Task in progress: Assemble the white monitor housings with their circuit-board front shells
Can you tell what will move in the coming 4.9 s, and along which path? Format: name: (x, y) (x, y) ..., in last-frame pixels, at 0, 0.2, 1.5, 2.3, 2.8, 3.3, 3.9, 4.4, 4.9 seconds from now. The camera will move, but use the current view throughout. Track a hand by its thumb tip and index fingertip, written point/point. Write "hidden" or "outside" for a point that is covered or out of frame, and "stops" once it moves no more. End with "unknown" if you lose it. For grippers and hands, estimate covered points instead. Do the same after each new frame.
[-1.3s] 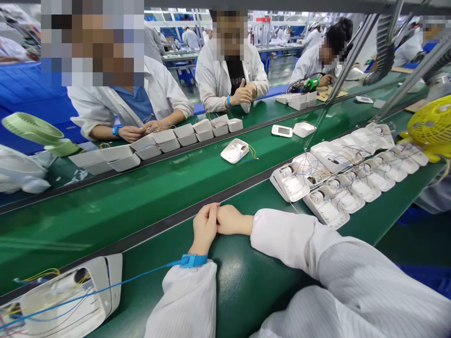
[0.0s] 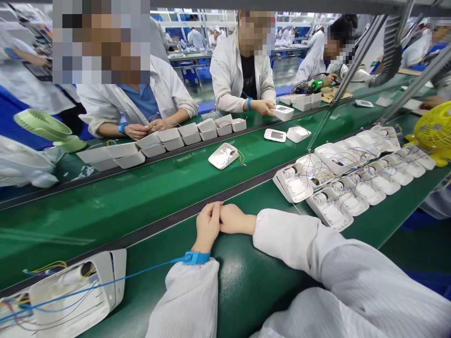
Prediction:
white monitor housing with wires: (223, 156) (223, 156) (210, 199) (241, 225) (240, 230) stops
white front shell with screen and circuit board: (276, 135) (276, 135) (276, 135) (226, 161) (206, 171) (205, 184) (199, 235) (216, 218) (207, 222)
left hand: (218, 205)/(223, 204) (216, 203)/(221, 202) (199, 201)/(201, 192) (233, 211)/(237, 213) (223, 208)/(227, 204) unknown
right hand: (216, 222)/(212, 218) (214, 220)/(212, 217) (222, 210)/(222, 201) unknown

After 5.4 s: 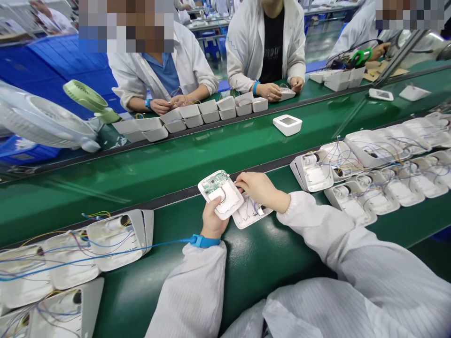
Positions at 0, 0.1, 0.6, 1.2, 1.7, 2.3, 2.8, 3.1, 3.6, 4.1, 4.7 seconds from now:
left hand: (222, 196)/(225, 180) (222, 196)/(226, 180) (231, 199)/(229, 185) (231, 199)/(230, 186) (233, 199)/(231, 186) (233, 199)/(230, 186) (233, 198)/(231, 186) (228, 200)/(230, 186) (231, 198)/(230, 187) (233, 199)/(233, 188) (234, 200)/(234, 189)

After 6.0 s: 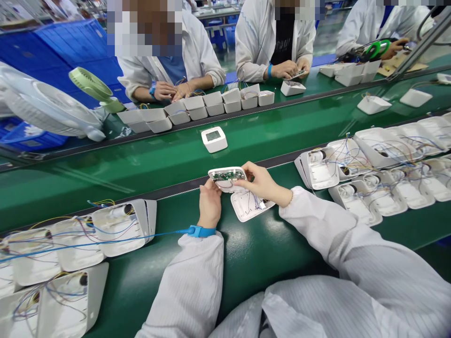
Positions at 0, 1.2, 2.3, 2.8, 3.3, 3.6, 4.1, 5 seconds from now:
right hand: (235, 183)/(239, 177) (241, 185)/(232, 171) (239, 191)/(239, 189) (236, 190)/(236, 188) (237, 191)/(236, 190) stops

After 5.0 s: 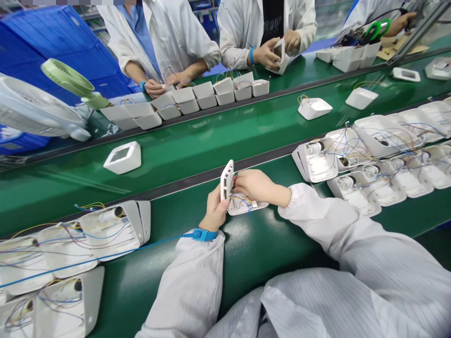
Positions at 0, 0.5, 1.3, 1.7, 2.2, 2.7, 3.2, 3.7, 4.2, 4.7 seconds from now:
white monitor housing with wires: (247, 200) (247, 200) (247, 200) (247, 200) (247, 200) (250, 199) (249, 200) (248, 196) (241, 190) (233, 190)
white front shell with screen and circuit board: (227, 181) (229, 182) (227, 180) (229, 182) (237, 186) (246, 191) (249, 194) (252, 189) (245, 187) (242, 192)
left hand: (227, 200)/(233, 180) (231, 202)/(232, 175) (229, 200)/(231, 175) (232, 202)/(230, 174) (248, 206)/(232, 174) (246, 209)/(246, 179) (252, 217)/(250, 183) (257, 209)/(246, 176) (251, 199)/(238, 175) (229, 184)/(230, 180)
right hand: (233, 189)/(236, 189) (250, 180)/(248, 182) (245, 196)/(242, 198) (242, 195)/(243, 194) (245, 185)/(242, 186) (252, 181)/(250, 183) (235, 180)/(232, 178) (241, 161)/(240, 161) (235, 164)/(238, 169) (236, 169)/(236, 171)

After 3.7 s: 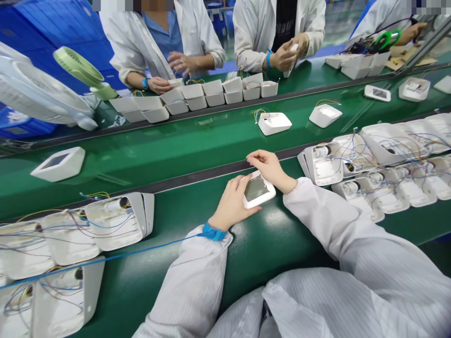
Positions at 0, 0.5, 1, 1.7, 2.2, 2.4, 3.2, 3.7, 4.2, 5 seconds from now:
white monitor housing with wires: (258, 193) (251, 188) (244, 186) (244, 186) (247, 186) (242, 182) (239, 179) (241, 182) (229, 174) (242, 160)
white front shell with screen and circuit board: (257, 189) (251, 185) (247, 191) (247, 190) (249, 190) (244, 185) (239, 185) (241, 188) (231, 181) (241, 157)
left hand: (261, 208)/(252, 175) (256, 198)/(245, 173) (235, 181)/(236, 178) (235, 184)/(236, 177) (237, 184)/(238, 177) (227, 178)/(229, 175) (242, 188)/(230, 166) (244, 190)/(233, 171) (233, 182)/(218, 169) (228, 177)/(216, 163)
right hand: (248, 159)/(247, 159) (242, 162)/(244, 167) (243, 168)/(243, 170) (240, 169)/(242, 169) (243, 166)/(244, 169) (243, 165)/(241, 156) (235, 193)/(229, 169) (237, 195)/(231, 173) (237, 181)/(233, 165) (250, 157)/(252, 150)

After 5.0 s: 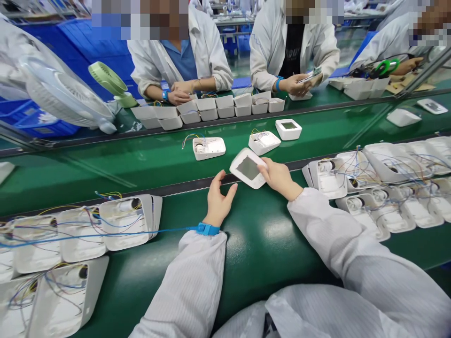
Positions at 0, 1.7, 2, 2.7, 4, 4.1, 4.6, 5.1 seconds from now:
white monitor housing with wires: (250, 170) (195, 149) stops
white front shell with screen and circuit board: (249, 167) (194, 144) stops
white monitor housing with wires: (209, 147) (180, 152) (174, 149) (232, 187) (240, 201) (240, 201) (239, 201) (246, 201)
white monitor housing with wires: (264, 142) (244, 152) (240, 153) (243, 160) (258, 178) (258, 178) (257, 178) (261, 177)
left hand: (235, 185)/(224, 171) (196, 162)/(187, 159) (181, 158)/(176, 161) (224, 189)/(220, 201) (210, 183)/(212, 189) stops
right hand: (256, 167)/(258, 161) (247, 163)/(246, 162) (244, 165)/(244, 164) (241, 170)/(245, 174) (240, 194)/(240, 185) (239, 193)/(240, 187) (237, 192)/(236, 183) (246, 191)/(245, 192)

